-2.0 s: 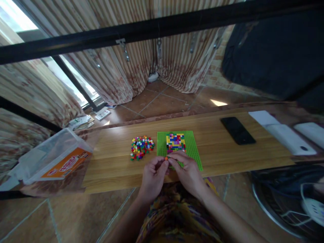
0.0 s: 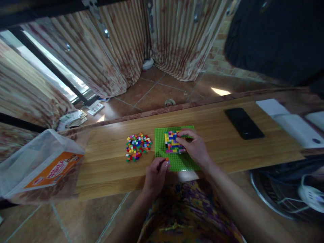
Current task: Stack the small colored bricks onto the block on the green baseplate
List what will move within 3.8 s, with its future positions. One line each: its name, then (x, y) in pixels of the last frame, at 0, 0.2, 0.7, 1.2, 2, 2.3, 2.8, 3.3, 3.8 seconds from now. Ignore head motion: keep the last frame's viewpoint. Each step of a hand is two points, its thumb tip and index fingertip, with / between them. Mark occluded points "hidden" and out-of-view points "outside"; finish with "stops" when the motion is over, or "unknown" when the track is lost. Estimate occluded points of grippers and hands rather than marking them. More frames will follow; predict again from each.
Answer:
small orange brick: (167, 159) (168, 160) (168, 162) (182, 141) (178, 138) (178, 138) (178, 138) (178, 137) hidden
left hand: (168, 162)/(169, 164) (168, 163)/(170, 166) (169, 166)/(171, 169) stops
right hand: (178, 138)/(179, 137) (180, 151)/(175, 149) (171, 162)/(166, 163) (184, 144)/(181, 143) (179, 137)/(180, 139) (181, 138)/(180, 140) (180, 136)/(183, 139) (180, 135)/(182, 139) (180, 157)/(176, 155)

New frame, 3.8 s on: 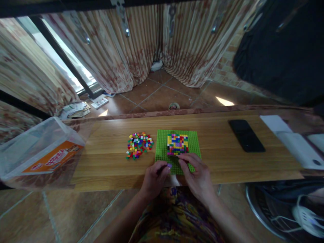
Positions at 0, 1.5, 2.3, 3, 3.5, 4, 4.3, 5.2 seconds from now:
small purple brick: (169, 166) (182, 142) (183, 141) hidden hidden hidden hidden hidden
left hand: (168, 168)/(170, 171) (167, 167)/(169, 168) (167, 168)/(170, 169) (163, 168)/(165, 170) (133, 164)/(128, 156) (135, 161)/(130, 152) (132, 160)/(129, 153) (171, 165)/(172, 166)
right hand: (181, 160)/(177, 158) (186, 142)/(183, 142) (185, 139)/(186, 136) (186, 139)/(188, 136) (152, 158)/(146, 157) (139, 147)/(141, 146) (141, 146)/(141, 147) (177, 165)/(173, 159)

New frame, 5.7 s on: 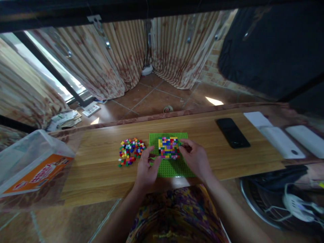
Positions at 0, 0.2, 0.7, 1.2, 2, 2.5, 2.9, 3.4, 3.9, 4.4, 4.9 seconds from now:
small blue brick: hidden hidden hidden hidden hidden hidden hidden hidden (166, 153) (172, 145) (174, 144)
left hand: (160, 157)/(155, 148) (163, 159)/(158, 148) (164, 159)/(160, 148) (164, 159)/(160, 149) (164, 159)/(160, 148) (164, 161)/(161, 148) (130, 154)/(133, 152) (133, 152)/(135, 151) (170, 162)/(172, 162) (172, 157)/(173, 149) (178, 158)/(177, 145)
right hand: (181, 147)/(179, 142) (179, 146)/(179, 144) (177, 145)/(178, 143) (179, 147)/(176, 145) (179, 134)/(174, 134) (176, 136)/(171, 137) (182, 138)/(177, 139) (182, 139)/(177, 139) (173, 162)/(166, 156) (176, 145)/(173, 144) (176, 142)/(176, 141)

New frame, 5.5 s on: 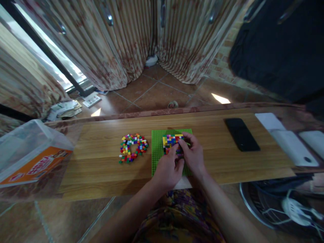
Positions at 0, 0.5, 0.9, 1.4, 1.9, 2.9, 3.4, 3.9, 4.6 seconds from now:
left hand: (183, 161)/(182, 144) (182, 161)/(181, 144) (183, 160)/(180, 144) (183, 162)/(180, 143) (173, 166)/(172, 150) (124, 169)/(126, 165) (129, 164)/(132, 161) (141, 163)/(143, 161) (165, 168)/(162, 161)
right hand: (181, 140)/(182, 134) (187, 138)/(183, 134) (182, 135)/(178, 133) (181, 137)/(178, 135) (180, 139)/(178, 136) (181, 138)/(180, 137) (181, 139)/(180, 138) (172, 157)/(167, 151) (165, 169)/(158, 166)

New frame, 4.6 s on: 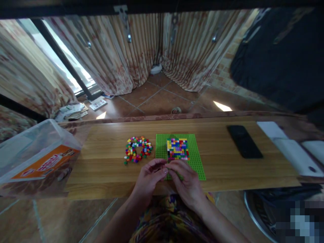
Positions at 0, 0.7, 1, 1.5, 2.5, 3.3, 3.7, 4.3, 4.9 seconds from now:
small toy brick: (167, 165) (179, 147) (181, 148) (180, 147) hidden hidden hidden hidden hidden
left hand: (169, 170)/(166, 164) (182, 165)/(179, 150) (187, 165)/(185, 150) (185, 166)/(182, 150) (176, 170)/(174, 154) (126, 165)/(127, 163) (145, 164)/(148, 162) (176, 150)/(180, 151) (176, 151)/(177, 150)
right hand: (170, 171)/(163, 168) (183, 149)/(179, 146) (184, 148)/(181, 145) (184, 145)/(183, 142) (188, 139)/(186, 136) (188, 142)/(187, 139) (195, 146)/(192, 142) (196, 150)/(192, 146) (195, 151)/(192, 146)

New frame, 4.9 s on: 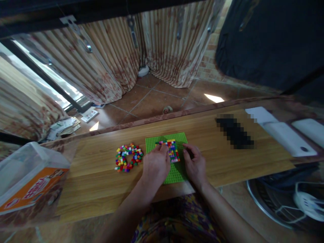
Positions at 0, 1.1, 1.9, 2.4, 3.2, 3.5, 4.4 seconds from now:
left hand: (166, 154)/(167, 153) (164, 156)/(167, 148) (163, 160)/(169, 150) (160, 144)/(160, 138) (164, 143)/(163, 139) (160, 143)/(163, 138) (119, 167)/(122, 159)
right hand: (185, 150)/(182, 146) (186, 151)/(182, 146) (184, 147)/(180, 144) (177, 138)/(172, 137) (174, 138)/(169, 141) (166, 140)/(165, 138) (171, 138)/(172, 135)

